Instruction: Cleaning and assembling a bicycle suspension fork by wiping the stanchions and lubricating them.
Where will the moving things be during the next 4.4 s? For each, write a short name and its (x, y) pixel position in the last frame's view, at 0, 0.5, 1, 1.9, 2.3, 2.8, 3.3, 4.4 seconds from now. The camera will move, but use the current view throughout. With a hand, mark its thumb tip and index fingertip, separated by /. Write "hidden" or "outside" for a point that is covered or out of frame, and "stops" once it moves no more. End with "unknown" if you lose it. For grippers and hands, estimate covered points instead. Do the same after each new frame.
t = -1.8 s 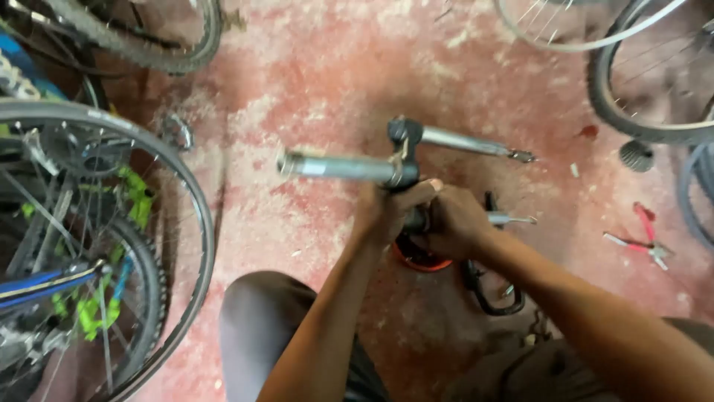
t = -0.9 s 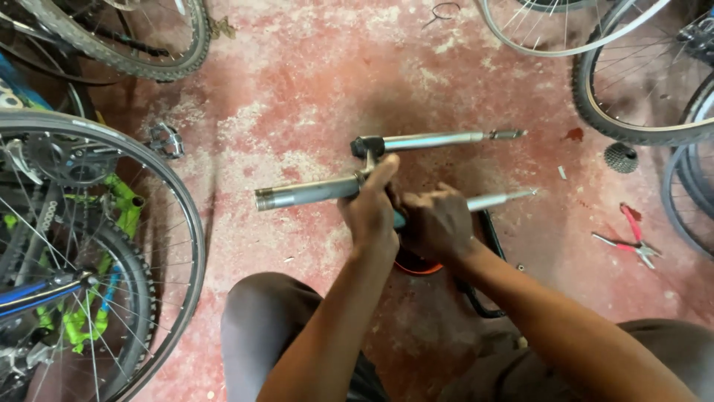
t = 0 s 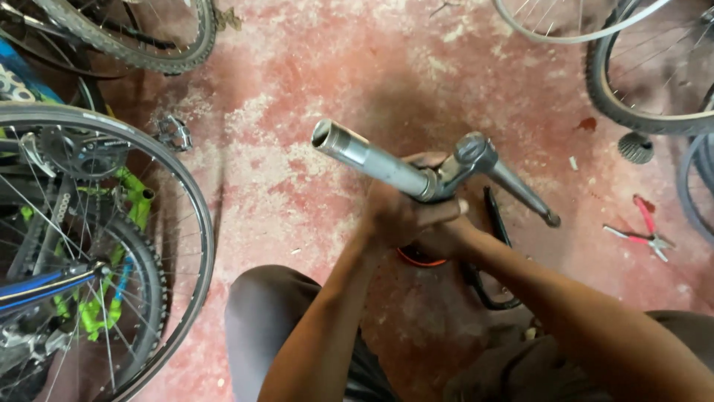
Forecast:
suspension fork upper with silver stanchions and black crown: (442, 185) (420, 164) (368, 164) (338, 166) (368, 152) (390, 140) (388, 168) (371, 178)
small red scouring cloth: hidden hidden hidden (447, 198) (465, 173) (521, 152) (520, 125) hidden
left hand: (457, 212)/(448, 164) (428, 169)/(430, 158) (399, 160)/(381, 165) (339, 129)/(337, 143) (361, 113)/(372, 142) (384, 136)/(384, 128) (370, 139)/(403, 156) (339, 146)/(392, 183)
right hand: (401, 222)/(415, 223) (406, 219)/(422, 206) (409, 219)/(420, 213) (433, 214)/(457, 205) (459, 182)/(470, 183) (506, 187)/(493, 182) (490, 141)/(507, 119) (397, 221)/(400, 190)

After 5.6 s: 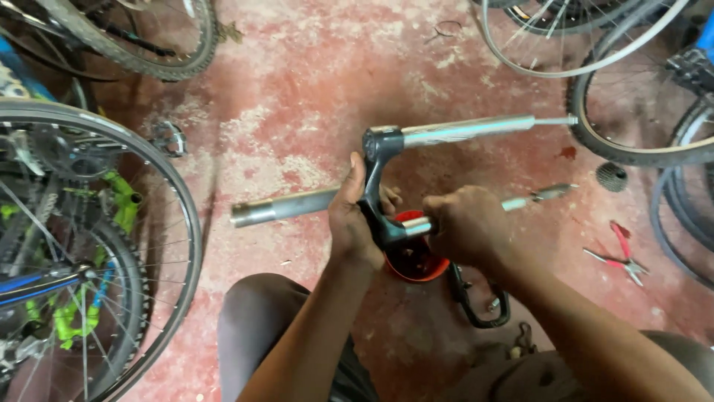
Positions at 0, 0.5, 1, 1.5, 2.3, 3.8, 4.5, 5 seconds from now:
suspension fork upper with silver stanchions and black crown: (371, 190) (385, 191) (402, 192) (384, 189) (383, 191) (394, 173) (397, 178) (408, 174)
left hand: (346, 153)/(383, 198) (375, 164)/(381, 185) (395, 158)/(398, 183) (365, 153)/(388, 179) (369, 159)/(391, 182) (430, 174)/(409, 181) (426, 169)/(415, 177) (435, 165)/(414, 178)
right hand: (437, 237)/(442, 225) (404, 248)/(413, 238) (403, 241)/(422, 228) (408, 233)/(421, 221) (408, 231)/(425, 221) (415, 235)/(419, 221) (410, 240)/(421, 230) (428, 216)/(434, 215)

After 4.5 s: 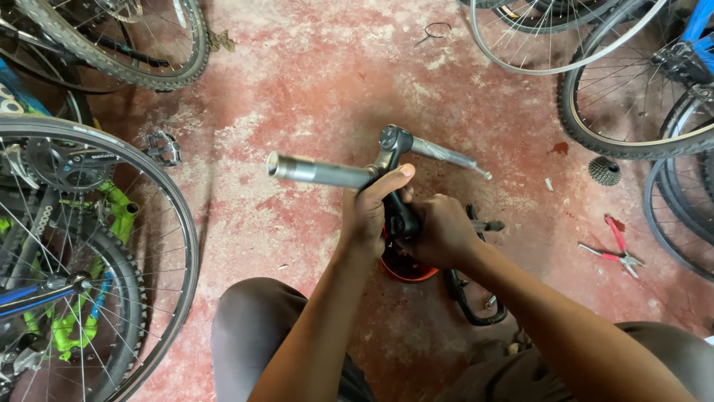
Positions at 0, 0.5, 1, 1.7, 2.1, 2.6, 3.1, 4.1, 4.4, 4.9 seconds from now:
suspension fork upper with silver stanchions and black crown: (388, 179) (399, 175) (399, 176) (411, 179) (413, 187) (433, 203) (415, 196) (427, 199) (371, 169) (357, 172)
left hand: (415, 169)/(405, 178) (423, 164)/(405, 179) (419, 165)/(404, 186) (411, 173)/(389, 205) (437, 214)/(415, 176) (473, 196)/(444, 221) (435, 220)/(410, 192) (457, 198)/(430, 225) (401, 171)/(376, 183) (380, 192)/(359, 181)
right hand: (404, 240)/(415, 230) (421, 215)/(426, 215) (432, 216)/(430, 212) (438, 211)/(431, 199) (440, 217)/(442, 208) (444, 188)/(453, 191) (428, 219)/(432, 216) (433, 187)/(435, 194) (443, 191)/(450, 188) (431, 236)/(447, 230)

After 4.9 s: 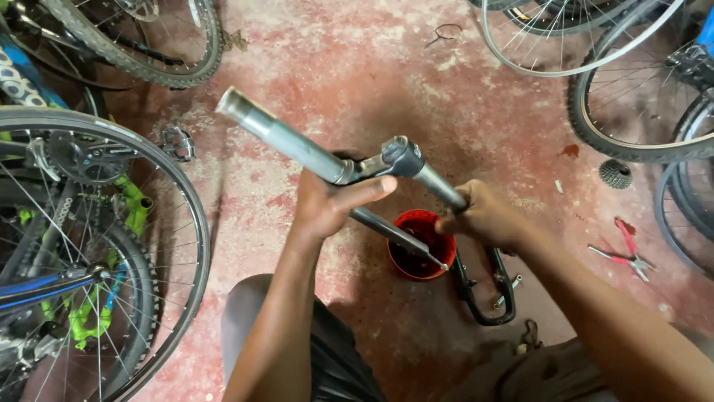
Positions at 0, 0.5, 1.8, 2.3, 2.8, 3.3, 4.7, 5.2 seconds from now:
suspension fork upper with silver stanchions and black crown: (368, 170) (385, 168) (406, 185) (403, 181) (411, 198) (436, 203) (394, 183) (370, 175)
left hand: (391, 188)/(370, 178) (408, 186)/(385, 180) (438, 190)/(410, 206) (435, 181)/(405, 208) (444, 205)/(413, 206) (459, 203)/(428, 212) (414, 166)/(400, 183) (378, 147)/(380, 169)
right hand: (440, 234)/(457, 229) (447, 224)/(458, 217) (453, 201)/(460, 197) (460, 200)/(457, 192) (462, 209)/(457, 205) (450, 194)/(442, 192) (453, 193)/(453, 187) (453, 193)/(459, 180)

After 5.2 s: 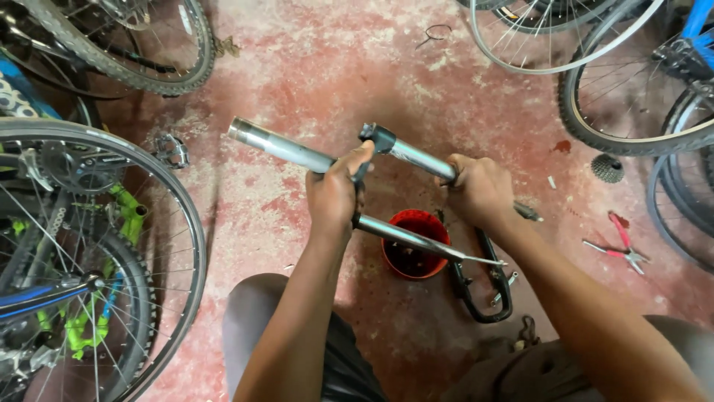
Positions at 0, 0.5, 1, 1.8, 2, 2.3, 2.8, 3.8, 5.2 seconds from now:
suspension fork upper with silver stanchions and black crown: (360, 174) (346, 176) (337, 188) (370, 201) (397, 217) (444, 220) (449, 217) (450, 231) (446, 227)
small red scouring cloth: hidden (486, 141) (515, 168) (461, 194) (478, 201) (485, 196) (487, 197) (481, 206) (488, 209)
left hand: (366, 146)/(369, 168) (339, 142)/(346, 165) (307, 153)/(333, 169) (339, 175)/(373, 188) (361, 188)/(401, 196) (405, 191)/(455, 218) (436, 200)/(417, 207) (453, 200)/(445, 216) (441, 196)/(437, 223)
right hand: (443, 190)/(448, 177) (490, 141)/(478, 126) (516, 165)/(497, 156) (492, 128)/(473, 173) (513, 118)/(493, 178) (488, 121)/(489, 170) (480, 124)/(489, 173) (457, 148)/(471, 189) (461, 152)/(475, 188)

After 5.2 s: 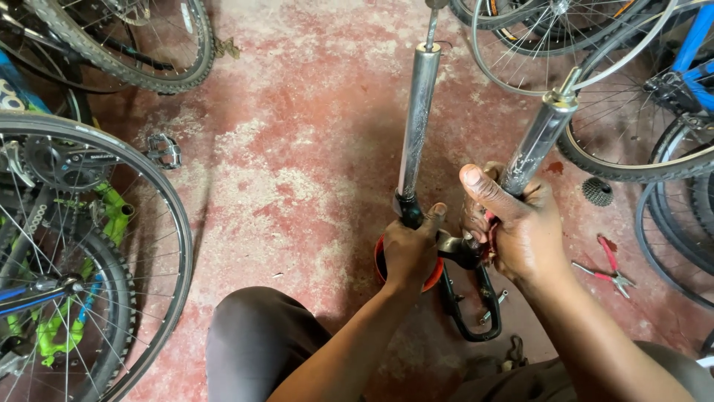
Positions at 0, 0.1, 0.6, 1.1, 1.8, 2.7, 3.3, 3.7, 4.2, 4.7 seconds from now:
suspension fork upper with silver stanchions and black crown: (446, 241) (444, 242) (432, 249) (442, 274) (462, 244) (456, 245) (462, 250) (453, 244) (460, 265) (462, 235)
small red scouring cloth: (491, 227) (499, 226) (449, 242) (465, 264) hidden (531, 228) (536, 209) (486, 227) (515, 192) (549, 151)
left hand: (441, 209)/(435, 236) (438, 210)/(434, 235) (436, 220)/(429, 239) (433, 220)/(437, 239) (449, 226)/(457, 241) (468, 253)/(462, 243) (463, 258)/(460, 252) (479, 259)/(459, 241) (483, 274)/(475, 252) (477, 260)/(462, 237)
right hand: (467, 168)/(479, 204) (481, 160)/(492, 196) (461, 197)/(481, 198) (432, 214)/(451, 231) (452, 173)/(473, 178) (514, 193)/(548, 185) (521, 174)/(516, 158) (463, 173)/(458, 174) (449, 198)/(475, 205) (573, 120)/(577, 110)

